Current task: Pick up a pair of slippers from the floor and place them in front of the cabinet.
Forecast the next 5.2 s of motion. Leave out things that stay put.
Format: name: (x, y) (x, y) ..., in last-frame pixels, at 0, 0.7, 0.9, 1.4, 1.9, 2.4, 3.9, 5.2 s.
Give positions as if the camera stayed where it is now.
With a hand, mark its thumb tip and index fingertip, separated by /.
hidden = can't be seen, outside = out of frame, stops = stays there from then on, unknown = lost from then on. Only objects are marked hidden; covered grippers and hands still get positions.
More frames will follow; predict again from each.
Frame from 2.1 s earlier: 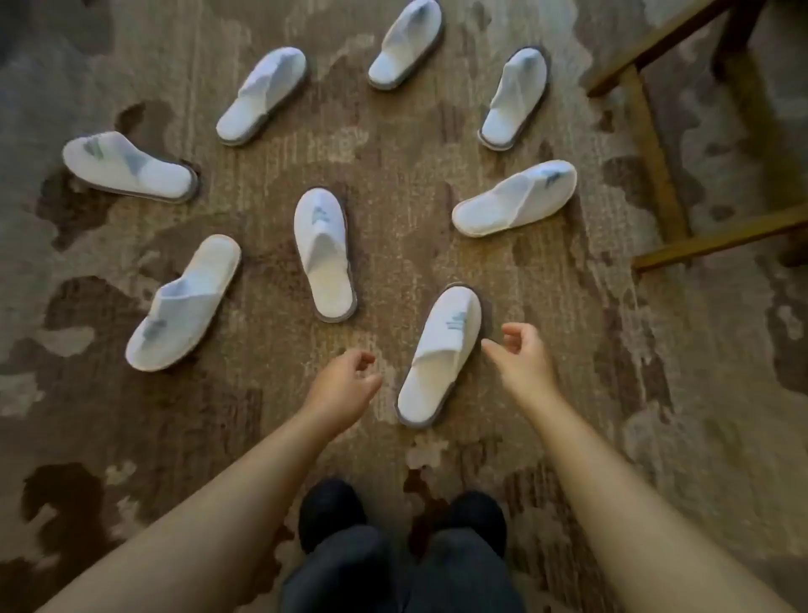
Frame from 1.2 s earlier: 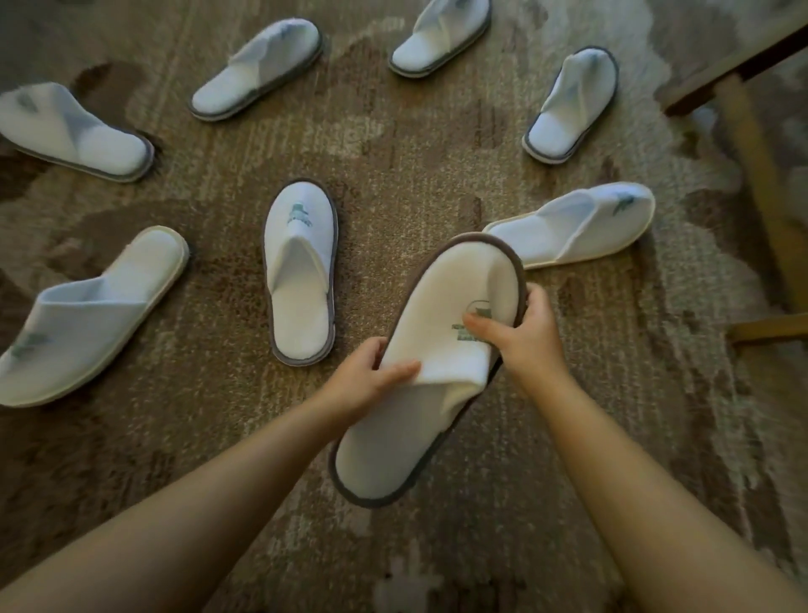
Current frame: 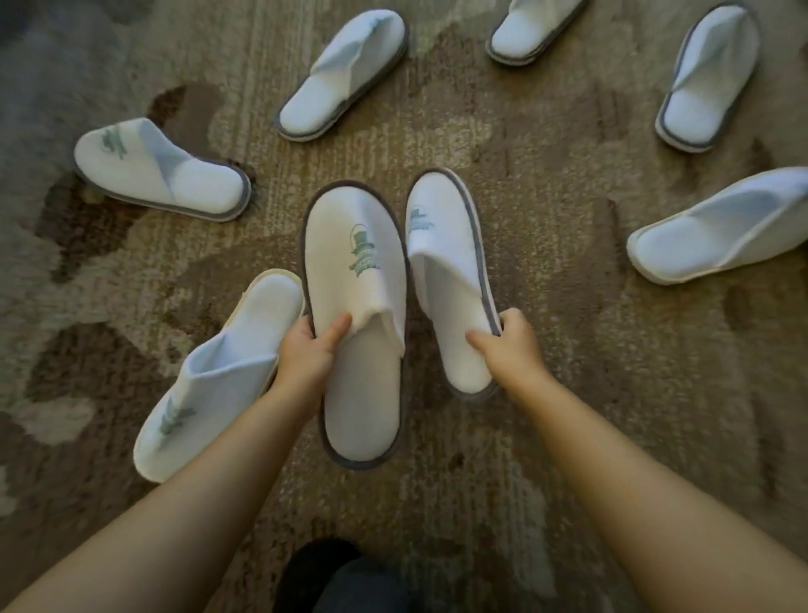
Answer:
white slipper with grey trim and green logo: (356, 322) hidden hidden hidden hidden hidden outside outside
white slipper with grey trim and green logo: (452, 281) hidden hidden hidden hidden hidden outside outside

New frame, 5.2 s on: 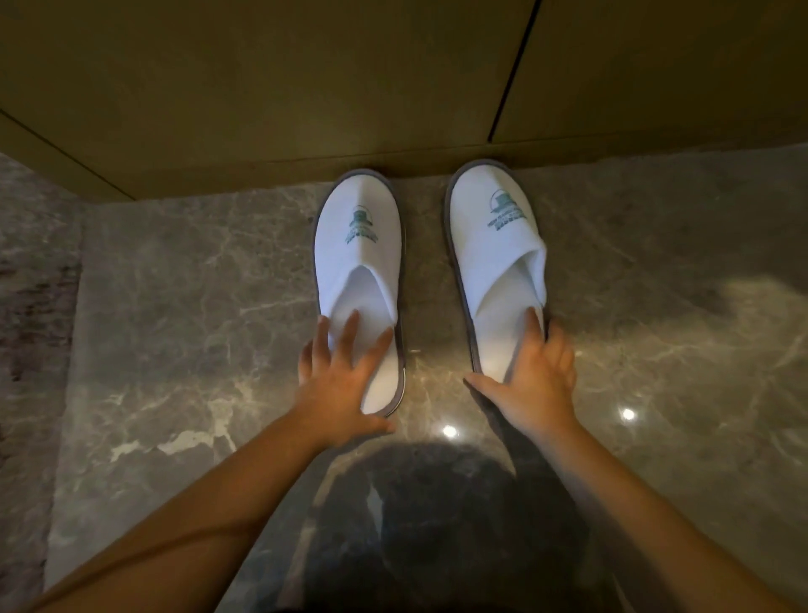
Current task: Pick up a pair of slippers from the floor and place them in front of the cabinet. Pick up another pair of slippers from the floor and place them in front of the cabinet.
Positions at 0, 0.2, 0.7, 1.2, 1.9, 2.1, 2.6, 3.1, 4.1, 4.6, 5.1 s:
white slipper with grey trim and green logo: (360, 288) (359, 288) (361, 284) (361, 283) (384, 302) (384, 302) (384, 302) hidden hidden hidden hidden
left hand: (395, 421)/(385, 323) (398, 411)/(387, 318) (410, 409)/(389, 319) (408, 403)/(383, 319) unknown
right hand: (465, 371)/(526, 303) (465, 370)/(514, 306) (465, 369)/(508, 308) (474, 351)/(510, 305) unknown

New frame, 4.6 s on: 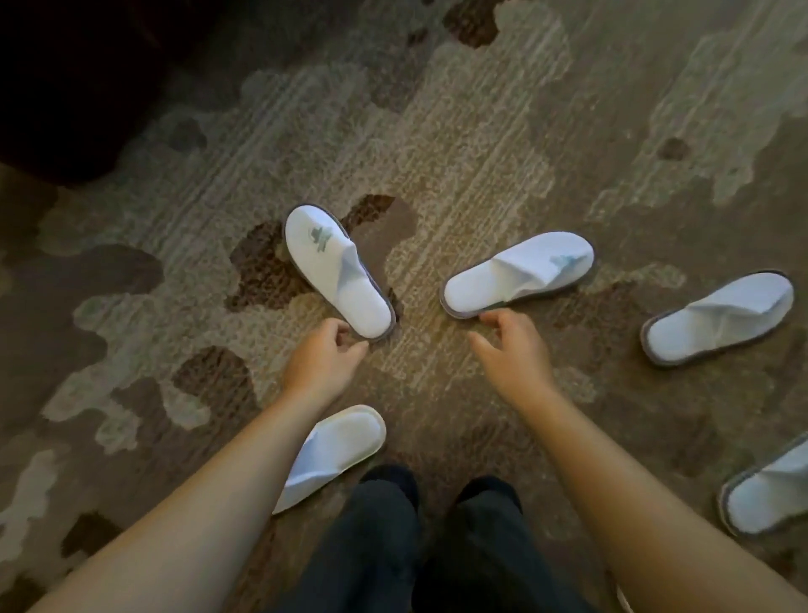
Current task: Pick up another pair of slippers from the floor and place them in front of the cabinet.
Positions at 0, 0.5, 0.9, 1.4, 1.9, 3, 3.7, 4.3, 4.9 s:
white slipper with grey trim and green logo: (338, 272) (339, 271) (352, 256) (412, 260) (446, 264) hidden hidden hidden hidden
white slipper with grey trim and green logo: (518, 273) (518, 273) (520, 273) (531, 285) (506, 256) hidden hidden hidden hidden
left hand: (366, 337)/(350, 326) (377, 311)/(336, 312) (374, 302)/(339, 292) (418, 306)/(394, 292) (433, 295)/(418, 286) unknown
right hand: (470, 328)/(481, 308) (448, 309)/(458, 279) (445, 299)/(449, 273) (492, 329)/(541, 306) (501, 305)/(520, 302) unknown

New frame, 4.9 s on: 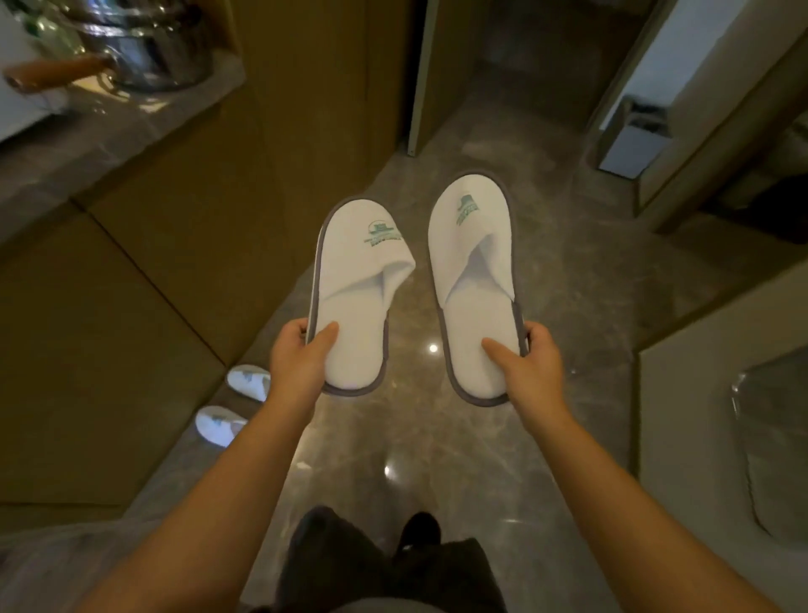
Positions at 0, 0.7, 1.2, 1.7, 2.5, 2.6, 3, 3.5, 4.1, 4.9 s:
white slipper with grey trim and green logo: (359, 296) (296, 206) (290, 279) (318, 314) (315, 304) (314, 304) (300, 342) (292, 344) stops
white slipper with grey trim and green logo: (476, 288) (351, 188) (335, 262) (341, 295) (336, 289) stops
left hand: (331, 320)/(325, 322) (297, 240)/(286, 249) (305, 304)/(291, 311) (322, 337)/(312, 336) (320, 323)/(311, 322) (320, 320)/(311, 321) (299, 376)/(273, 378) (303, 388)/(267, 399) stops
right hand: (481, 336)/(499, 323) (365, 195)/(373, 192) (347, 262)/(350, 259) (352, 300)/(355, 292) (327, 304)/(330, 300) (321, 311)/(321, 303) (309, 345)/(304, 335) (311, 376)/(304, 345) (311, 373)/(301, 349) (308, 365)/(298, 345)

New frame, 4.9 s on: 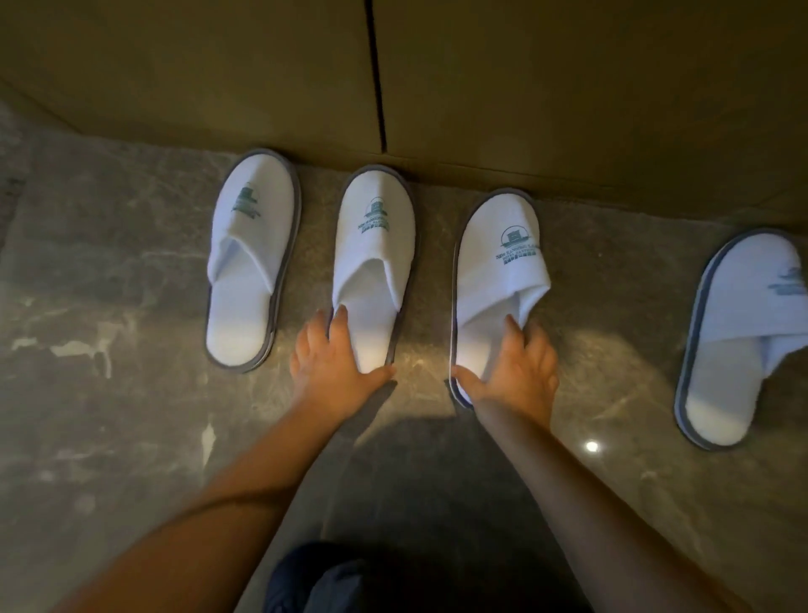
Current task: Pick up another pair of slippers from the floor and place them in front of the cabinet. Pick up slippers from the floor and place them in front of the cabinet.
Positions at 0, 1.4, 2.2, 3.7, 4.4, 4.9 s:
white slipper with grey trim and green logo: (497, 297) (489, 273) stops

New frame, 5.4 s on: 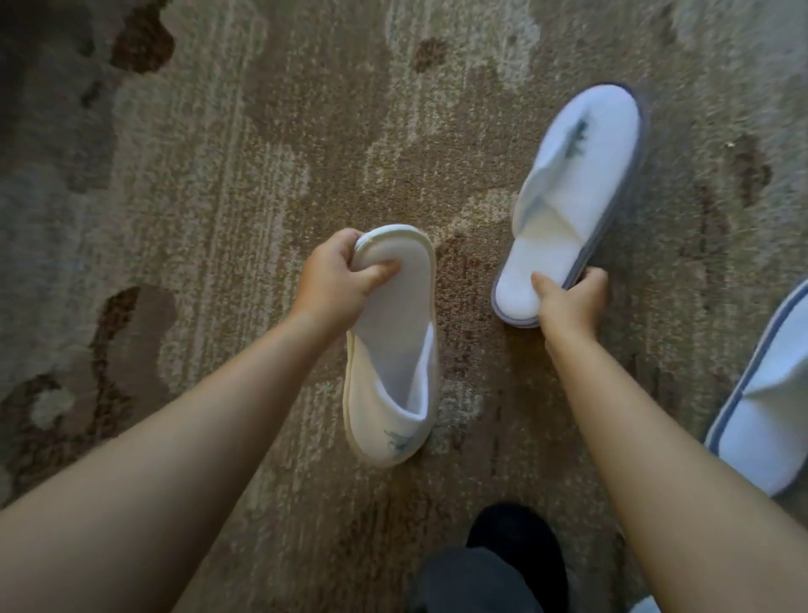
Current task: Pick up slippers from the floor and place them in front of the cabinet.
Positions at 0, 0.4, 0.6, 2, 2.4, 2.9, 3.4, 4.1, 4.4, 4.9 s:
white slipper with grey trim and creased upper: (568, 205) outside hidden hidden hidden hidden hidden hidden hidden hidden

